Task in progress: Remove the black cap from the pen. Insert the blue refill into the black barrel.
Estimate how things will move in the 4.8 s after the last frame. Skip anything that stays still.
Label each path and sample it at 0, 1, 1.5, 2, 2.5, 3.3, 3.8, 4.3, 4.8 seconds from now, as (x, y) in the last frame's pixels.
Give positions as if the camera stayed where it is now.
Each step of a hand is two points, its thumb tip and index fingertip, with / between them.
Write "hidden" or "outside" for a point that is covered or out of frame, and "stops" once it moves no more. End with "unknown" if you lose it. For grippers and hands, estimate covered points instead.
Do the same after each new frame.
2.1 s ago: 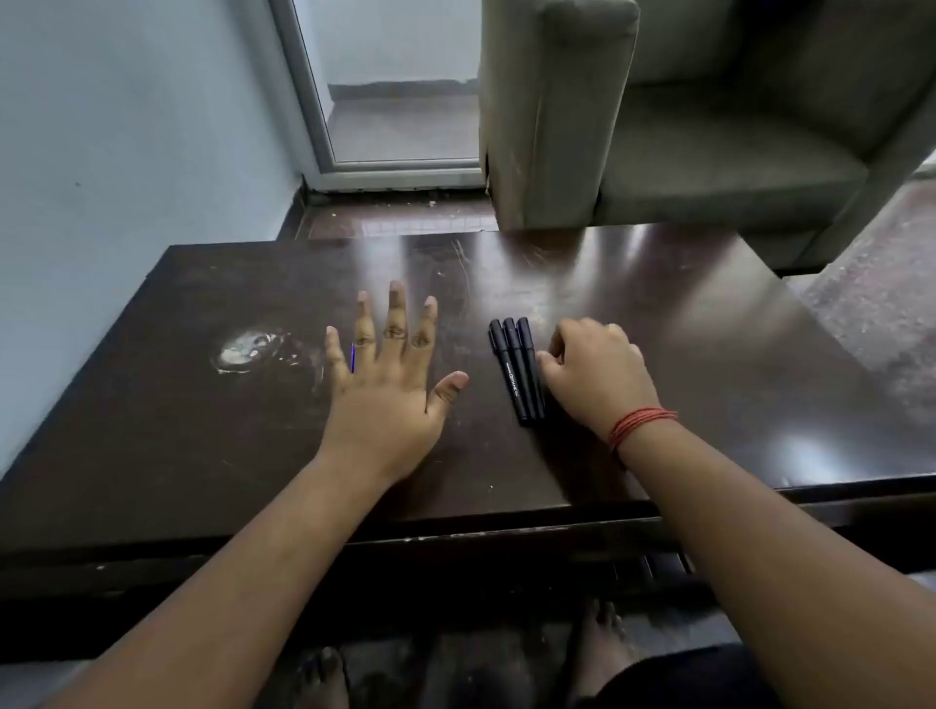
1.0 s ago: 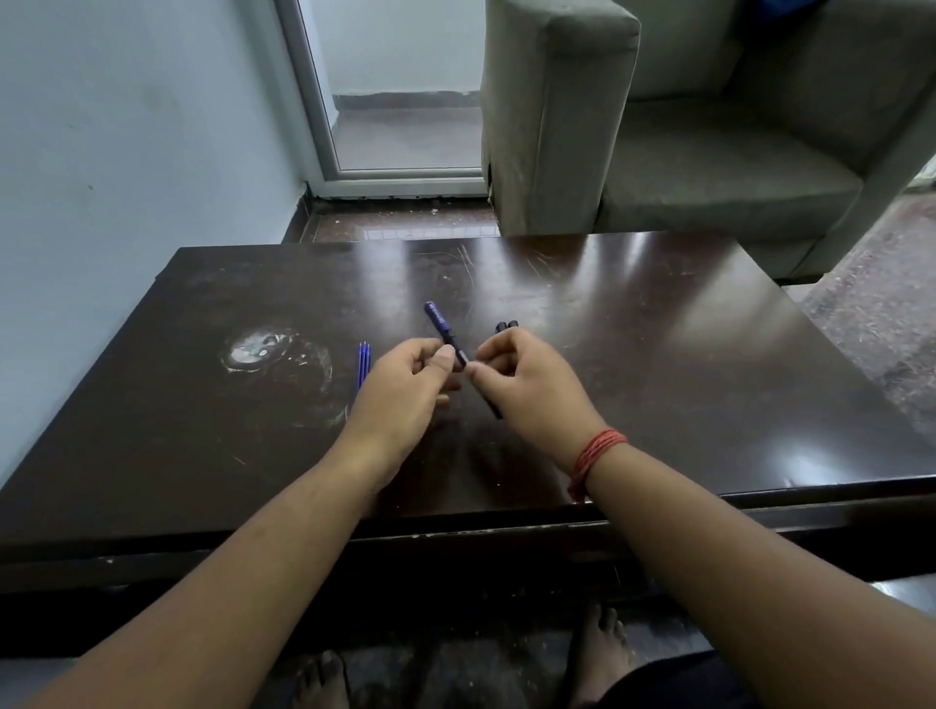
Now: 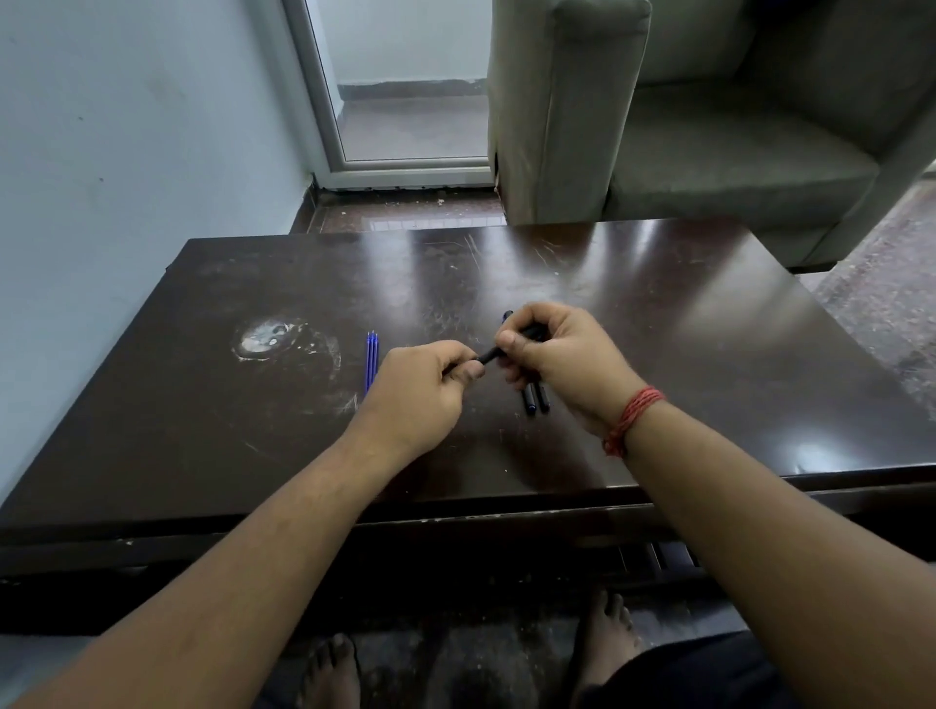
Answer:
black pen barrel: (471, 364) (448, 360) (462, 380) (463, 373) (458, 379) (456, 376) stops
blue-tipped pen grip section: hidden (463, 339) (484, 375) (487, 367) (490, 368) (490, 365) (494, 359) (497, 356) (523, 335)
left hand: (471, 360)/(477, 373) (445, 363)/(459, 365) (471, 381)/(475, 371) (470, 374)/(477, 380) (473, 376)/(480, 386) (470, 374)/(477, 382) (469, 371)/(476, 383) (470, 372)/(477, 386) (467, 364)/(489, 355)
right hand: (506, 336)/(508, 341) (569, 321)/(584, 335) (486, 357)/(487, 374) (489, 349)/(496, 367) (489, 342)/(499, 361) (491, 345)/(496, 350) (485, 349)/(492, 357) (487, 359)/(494, 355) (514, 347)/(524, 318)

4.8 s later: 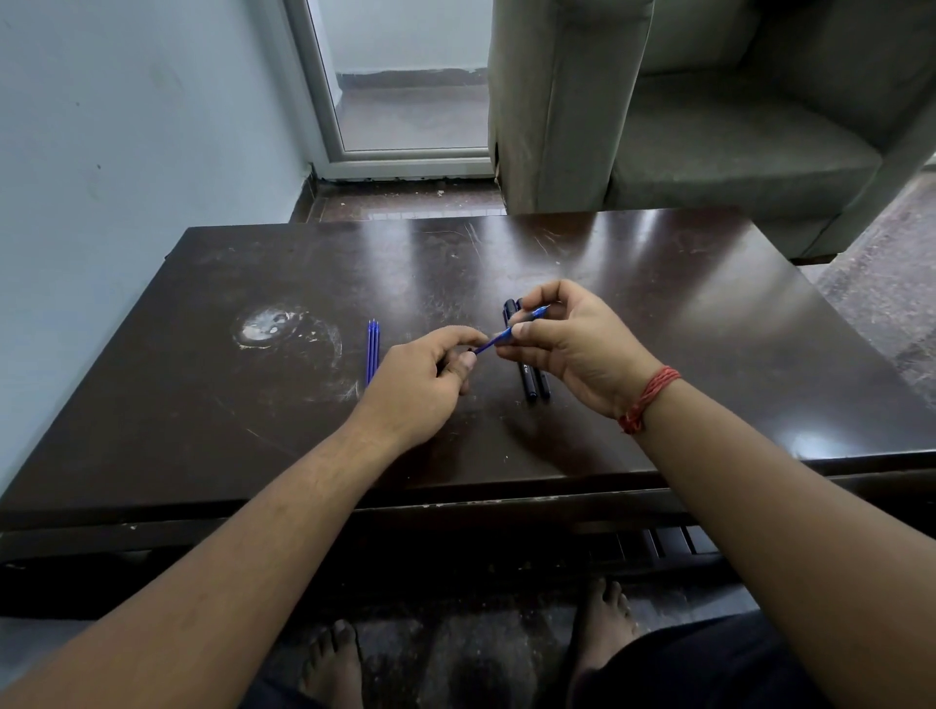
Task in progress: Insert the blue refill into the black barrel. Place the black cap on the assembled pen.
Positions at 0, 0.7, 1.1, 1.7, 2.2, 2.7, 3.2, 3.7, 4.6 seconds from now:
black pen barrel: (456, 357) (447, 350) (449, 352) (462, 353) (465, 356) (457, 360) (454, 356) (454, 356) (326, 297)
blue-tipped pen grip section: (524, 322) (599, 331) (600, 349) stops
blue ink refill: (487, 345) (487, 317) (489, 317) (503, 315) (516, 313) (640, 317) (639, 342) stops
left hand: (468, 350)/(490, 342) (452, 339)/(473, 342) (454, 341)/(475, 343) (471, 349)/(490, 347) (474, 350)/(493, 350) (467, 353)/(488, 353) (459, 350)/(469, 359) (458, 346)/(469, 357) (330, 291)/(343, 301)
right hand: (514, 334)/(525, 305) (607, 337)/(610, 334) (606, 312)/(612, 319) (483, 338)/(487, 343) (510, 317)/(509, 323) (634, 313)/(640, 319) (631, 332)/(648, 338) (634, 324)/(651, 332) (413, 356)/(428, 362)

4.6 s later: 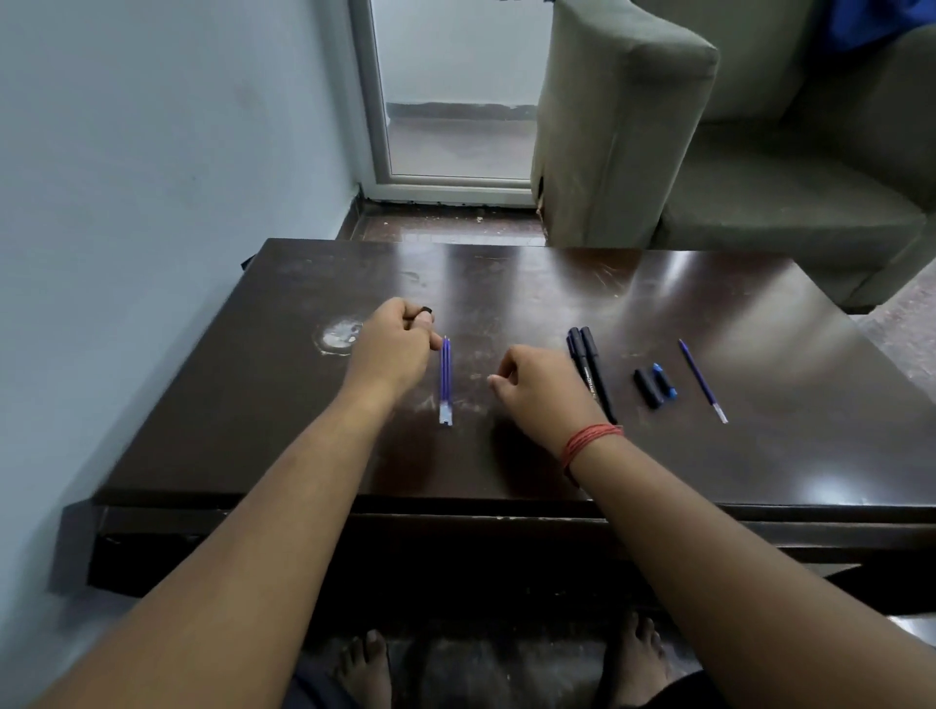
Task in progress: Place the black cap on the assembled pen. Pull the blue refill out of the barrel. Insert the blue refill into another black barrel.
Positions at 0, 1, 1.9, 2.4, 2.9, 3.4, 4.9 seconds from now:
black pen barrel: (420, 314) (415, 311) (483, 354) (548, 378) stops
blue-tipped pen grip section: (664, 382) (664, 382) (664, 382) hidden hidden hidden (615, 322)
blue ink refill: (449, 380) (457, 356) (534, 349) (628, 336) (616, 327) (585, 339) (569, 355)
left hand: (423, 308)/(435, 319) (418, 305)/(427, 311) (486, 353)/(495, 362) (550, 382)/(560, 381) (548, 382)/(557, 386) (545, 378)/(555, 381) (538, 380)/(548, 387)
right hand: (491, 375)/(502, 381) (482, 377)/(479, 382) (538, 354)/(534, 353) (619, 334)/(620, 320) (609, 326)/(607, 314) (560, 355)/(556, 345) (618, 320)/(616, 309)

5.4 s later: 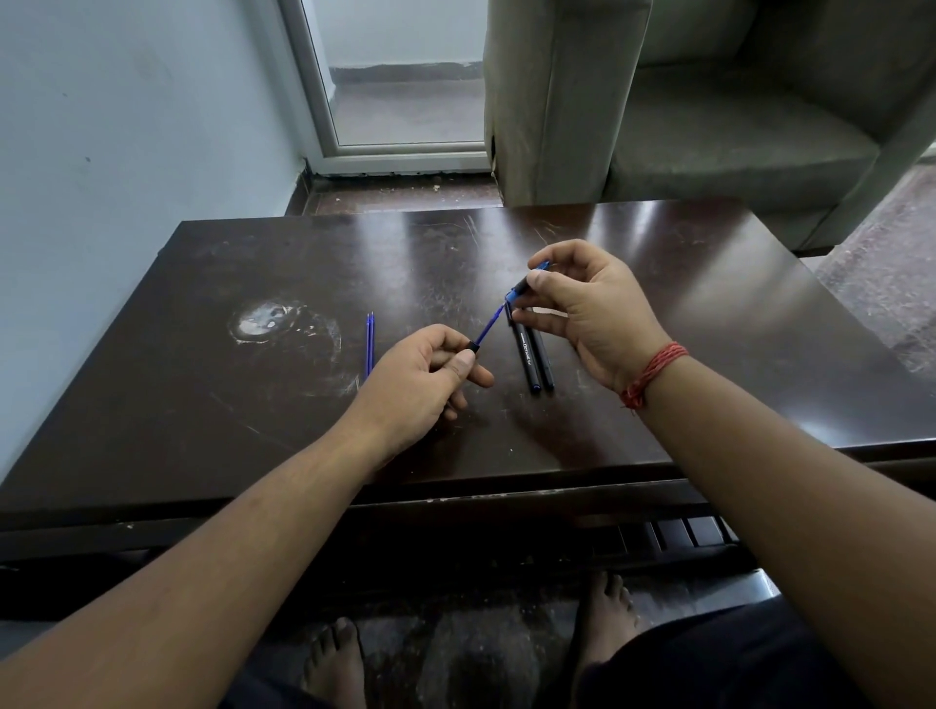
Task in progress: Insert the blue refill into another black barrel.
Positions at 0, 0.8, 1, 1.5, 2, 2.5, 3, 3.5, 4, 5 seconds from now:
blue-tipped pen grip section: (526, 282) (513, 296) (518, 294) (521, 297) (522, 300) (495, 324) (493, 322) (493, 326) (492, 323) (497, 331)
blue ink refill: (490, 323) (491, 327) (492, 328) (492, 327) (490, 328) (479, 339) hidden hidden hidden hidden
right hand: (532, 280)/(531, 271) (518, 298)/(512, 290) (526, 294)/(515, 288) (531, 294)/(518, 289) (530, 300)/(518, 293) (500, 326)/(491, 316) (502, 330)/(491, 316) (496, 328)/(488, 321) (499, 324)/(494, 324) (495, 319)/(497, 321)

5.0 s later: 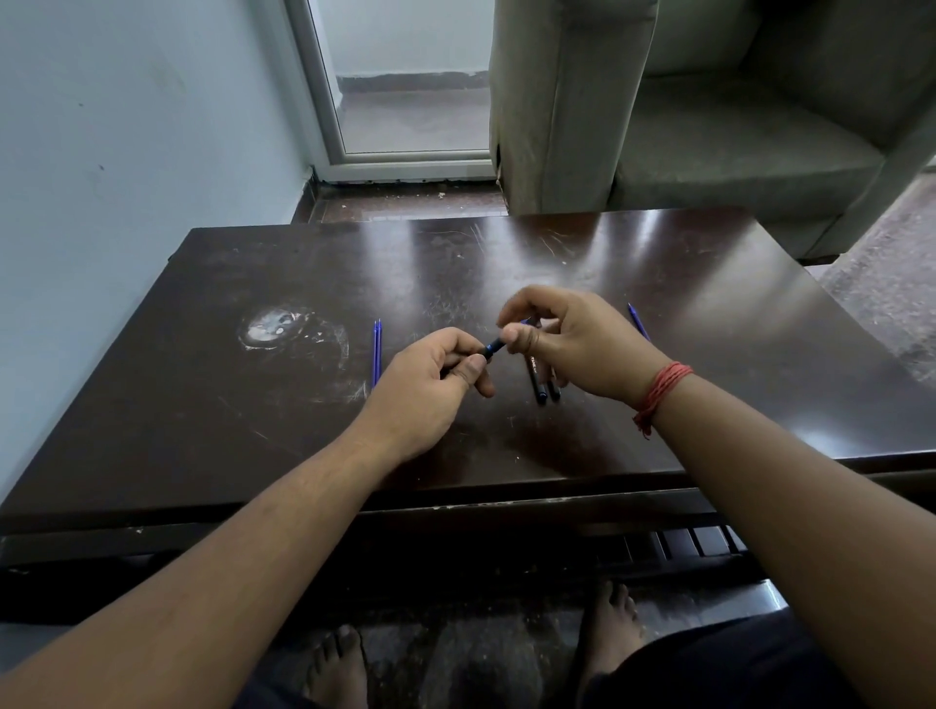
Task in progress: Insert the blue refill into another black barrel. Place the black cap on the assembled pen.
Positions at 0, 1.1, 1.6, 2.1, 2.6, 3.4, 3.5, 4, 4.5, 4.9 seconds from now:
black pen barrel: (474, 357) (474, 356) (463, 348) (461, 347) (457, 346) (470, 353) (473, 354) (464, 348) (470, 330) (477, 347)
black pen cap: hidden hidden hidden (583, 345) (563, 311) (531, 314) (538, 315) (502, 318) (493, 295) (498, 299)
blue-tipped pen grip section: (505, 339) (497, 340) (483, 336) (485, 325) (485, 327) (497, 335) (496, 340) hidden hidden hidden
left hand: (479, 357)/(490, 363) (473, 356)/(480, 365) (463, 350)/(468, 359) (458, 347)/(465, 358) (457, 348)/(464, 357) (469, 356)/(476, 363) (473, 357)/(480, 364) (464, 349)/(473, 359) (470, 336)/(480, 345) (474, 356)/(480, 367)
right hand: (502, 327)/(505, 329) (505, 332)/(503, 335) (490, 323)/(490, 324) (572, 349)/(589, 334) (565, 302)/(544, 301) (543, 306)/(525, 305) (530, 317)/(514, 317) (488, 324)/(506, 310) (472, 315)/(489, 271) (478, 324)/(499, 308)

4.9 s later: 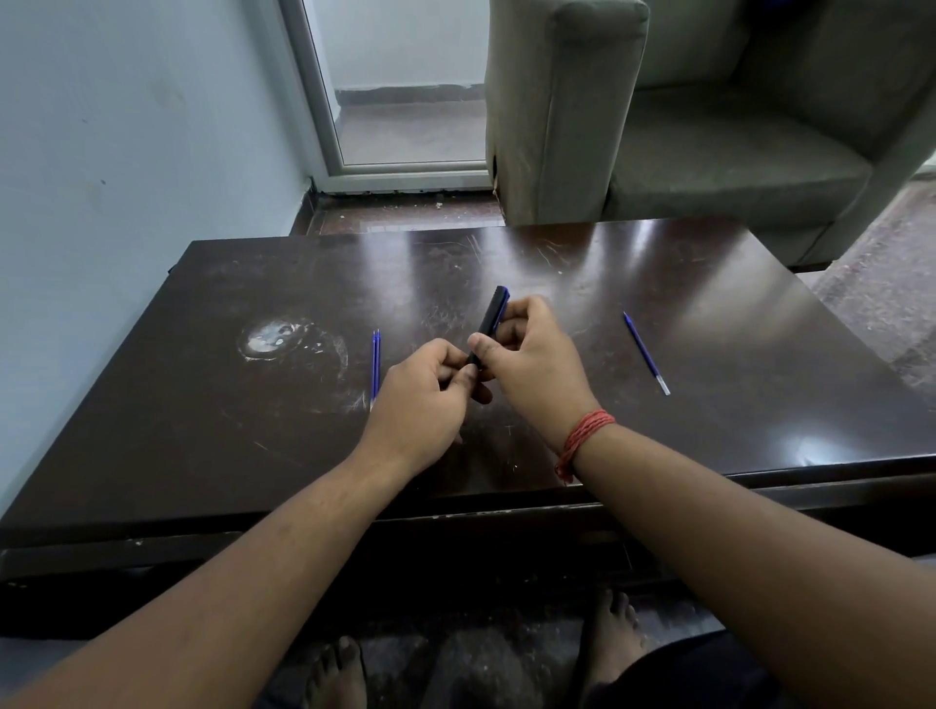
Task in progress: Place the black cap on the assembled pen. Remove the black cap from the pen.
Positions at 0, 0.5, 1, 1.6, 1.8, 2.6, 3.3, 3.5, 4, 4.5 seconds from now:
black pen barrel: (472, 360) (487, 365) (599, 338) (626, 375) (612, 363) stops
black pen cap: (494, 310) (490, 311) (585, 321) (596, 320) stops
black pen barrel: (546, 374) (546, 374) (546, 374) (546, 374) (546, 374) (540, 352) (436, 379) (455, 362) (473, 359) (450, 369)
black pen cap: (530, 323) (530, 323) (530, 323) (530, 323) (530, 323) (532, 323) (443, 312) (496, 336) (512, 332) (581, 291)
left hand: (471, 365)/(477, 376) (487, 376)/(479, 382) (476, 369)/(469, 373) (472, 370)/(468, 374) (471, 369)/(467, 374) (467, 368)/(463, 372) (454, 344)/(470, 356) (466, 360)/(474, 371) (478, 356)/(482, 386) (446, 369)/(463, 399)
right hand: (475, 334)/(495, 318) (475, 339)/(479, 342) (600, 335)/(602, 336) (600, 334)/(613, 331) (592, 319)/(618, 327) (541, 355)/(550, 352) (453, 373)/(462, 376) (484, 320)/(491, 336) (487, 334)/(491, 342) (576, 281)/(581, 290)

